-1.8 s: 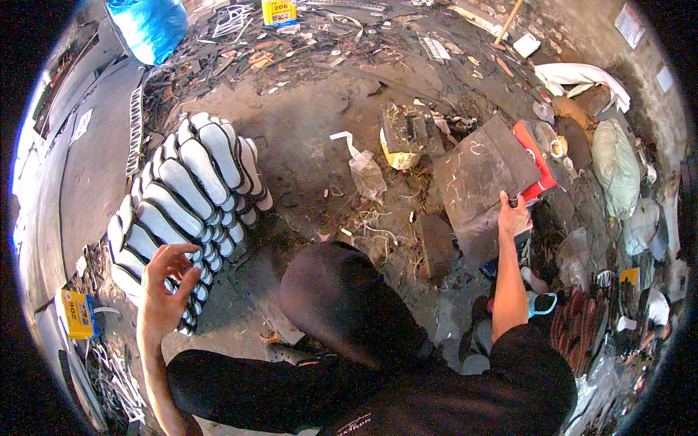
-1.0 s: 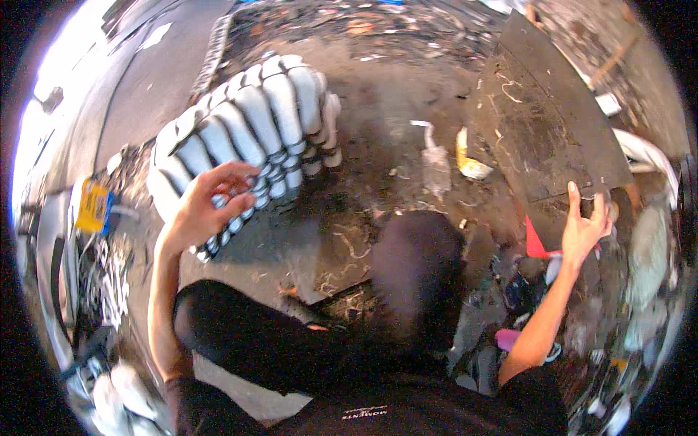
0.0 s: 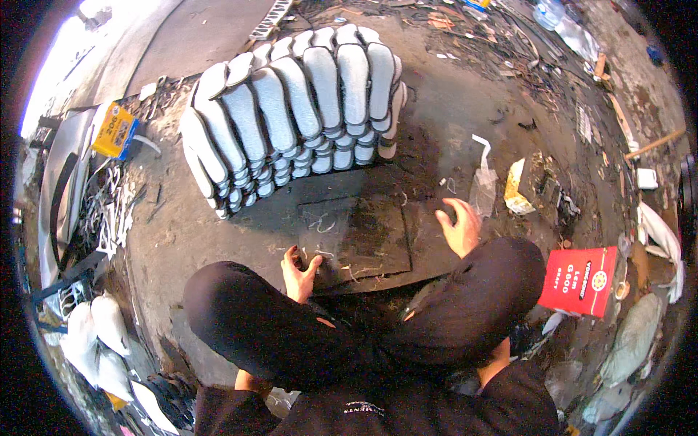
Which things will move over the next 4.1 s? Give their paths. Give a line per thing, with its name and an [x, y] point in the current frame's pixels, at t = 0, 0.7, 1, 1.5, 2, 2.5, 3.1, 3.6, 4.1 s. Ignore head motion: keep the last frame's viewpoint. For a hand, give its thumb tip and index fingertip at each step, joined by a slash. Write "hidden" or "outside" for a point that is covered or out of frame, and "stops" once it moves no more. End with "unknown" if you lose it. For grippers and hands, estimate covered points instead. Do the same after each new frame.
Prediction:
dark angular foam block: hidden [534, 270] [604, 122] [282, 129] [310, 160] [308, 172] [293, 185] [303, 184] [299, 180]
left hand: [320, 258]/[293, 245] [221, 158]/[229, 156] [138, 67]/[206, 16] [284, 162]/[319, 153] [312, 194]/[311, 182] [318, 199]/[271, 173] [277, 176]/[278, 159] [329, 200]/[314, 161] [323, 199]/[287, 145]
right hand: [439, 212]/[447, 199] [512, 277]/[536, 274] [593, 107]/[554, 91] [295, 167]/[299, 116] [318, 177]/[316, 139] [315, 177]/[307, 143] [335, 165]/[303, 162] [343, 158]/[340, 171] [318, 193]/[313, 185]

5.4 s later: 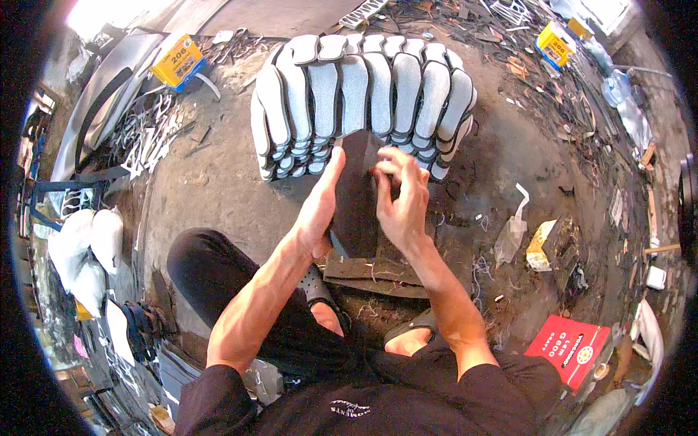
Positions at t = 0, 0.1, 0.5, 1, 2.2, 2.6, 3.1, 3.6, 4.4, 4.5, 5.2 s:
dark angular foam block: [357, 196] [355, 194] [362, 181] [363, 187] [378, 200] [364, 176] [351, 181] [370, 173] [375, 170] [386, 171] [378, 167]
left hand: [335, 151]/[374, 162] [333, 148]/[372, 158] [365, 160]/[360, 144] [343, 140]/[380, 159] [374, 161]/[399, 177] [362, 156]/[364, 144] [337, 152]/[352, 156] [375, 163]/[363, 143] [390, 180]/[364, 140] [405, 193]/[379, 146] [400, 187]/[368, 140]
right hand: [376, 173]/[382, 156] [378, 175]/[383, 159] [458, 149]/[436, 124] [413, 166]/[424, 130] [407, 161]/[435, 130] [386, 168]/[408, 143] [432, 164]/[441, 129] [407, 164]/[426, 126] [441, 153]/[438, 130] [434, 156]/[433, 132] [455, 151]/[435, 136]

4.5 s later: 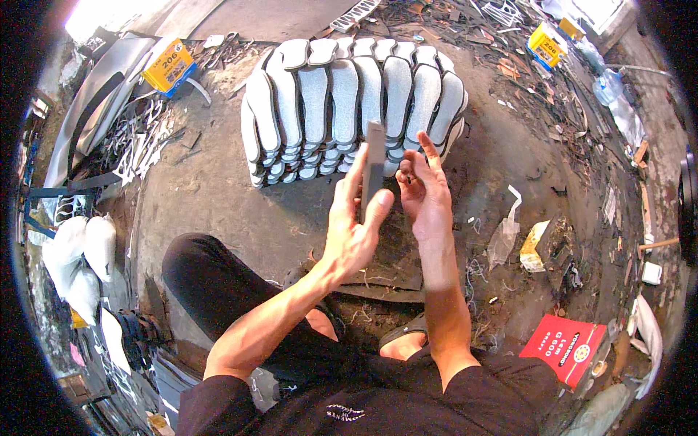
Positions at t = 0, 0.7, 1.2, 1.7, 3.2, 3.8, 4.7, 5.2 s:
dark angular foam block: [373, 177] [365, 173] [366, 169] [360, 186] [375, 196] [330, 167] [424, 163] [372, 177]
left hand: [392, 198]/[365, 151] [387, 193]/[354, 146] [378, 195]/[354, 141] [358, 161]/[361, 152] [388, 204]/[374, 174] [306, 140]/[342, 143] [295, 137]/[341, 118] [275, 150]/[325, 116]
right hand: [421, 160]/[420, 136] [443, 154]/[422, 140] [369, 197]/[362, 183] [449, 165]/[446, 185] [511, 172]/[494, 137] [342, 205]/[349, 159] [433, 173]/[425, 154] [388, 176]/[382, 147]

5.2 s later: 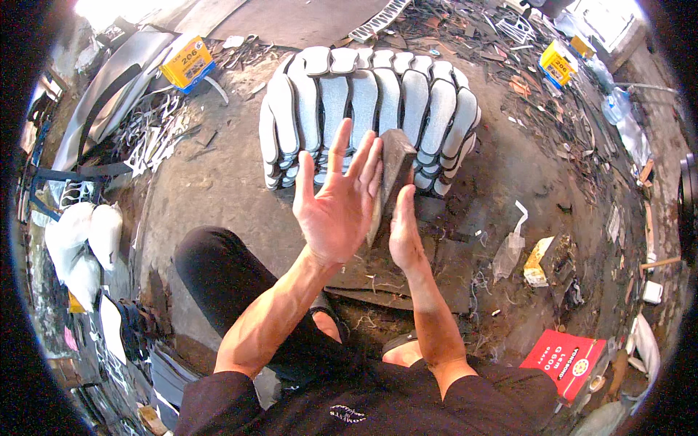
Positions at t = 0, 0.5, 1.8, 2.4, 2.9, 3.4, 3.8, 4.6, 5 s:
dark angular foam block: [389, 185] [387, 190] [366, 200] [360, 214] [410, 178] [454, 188] [422, 204] [385, 214] [469, 183]
left hand: [302, 152]/[350, 123] [291, 151]/[332, 116] [259, 151]/[329, 107] [251, 145]/[302, 99] [347, 180]/[400, 179] [422, 245]/[428, 191] [396, 219]/[386, 210] [367, 203]/[356, 203] [264, 168]/[298, 186]
right hand: [405, 185]/[401, 157] [370, 193]/[395, 153] [343, 213]/[366, 160] [339, 222]/[360, 170] [386, 176]/[417, 138] [469, 154]/[445, 146] [432, 188]/[409, 150] [382, 227]/[378, 155] [498, 158]/[467, 143]

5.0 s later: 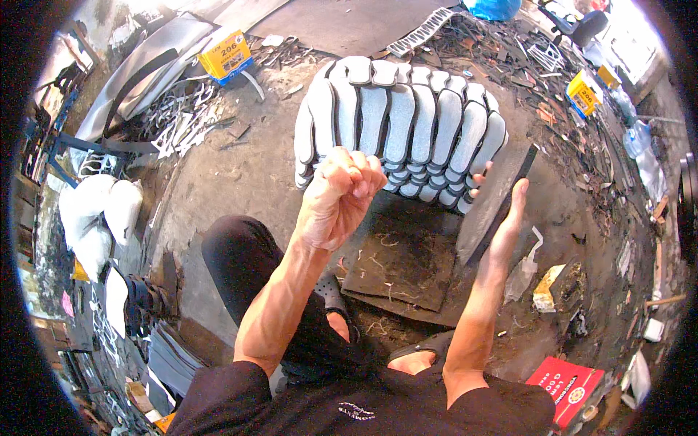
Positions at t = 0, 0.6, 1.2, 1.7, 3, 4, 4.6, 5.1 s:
dark angular foam block: [496, 203] [438, 200] [413, 207] [472, 206] [417, 202] [454, 217] [408, 218] [429, 214]
left hand: [321, 162]/[348, 183] [408, 209]/[418, 201] [377, 206]/[398, 188] [409, 224]/[437, 215] [407, 205]/[395, 212] [359, 157]/[364, 180] [398, 196]/[409, 179] [422, 213]/[410, 223]
right hand: [525, 181]/[497, 165] [438, 175]/[458, 124] [411, 203]/[439, 145] [474, 196]/[487, 138] [402, 203]/[428, 150] [475, 190]/[461, 160] [387, 236]/[416, 166] [428, 205]/[443, 157]

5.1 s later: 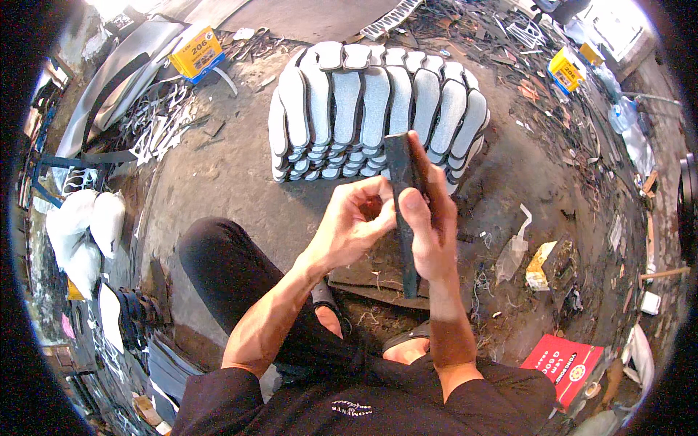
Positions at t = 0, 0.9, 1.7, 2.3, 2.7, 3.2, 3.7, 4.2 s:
dark angular foam block: [404, 202] [403, 202] [417, 194] [415, 200] [425, 197] [414, 195] [391, 194] [406, 189]
left hand: [398, 200]/[386, 212] [344, 171]/[343, 163] [360, 169]/[318, 157] [351, 174]/[335, 152] [359, 202]/[355, 165] [330, 189]/[324, 147] [361, 189]/[328, 155] [375, 206]/[381, 195]
right hand: [402, 193]/[415, 139] [396, 190]/[423, 141] [402, 186]/[437, 144] [416, 187]/[436, 142] [423, 191]/[447, 135] [401, 190]/[439, 146] [365, 215]/[403, 156] [392, 183]/[422, 134]

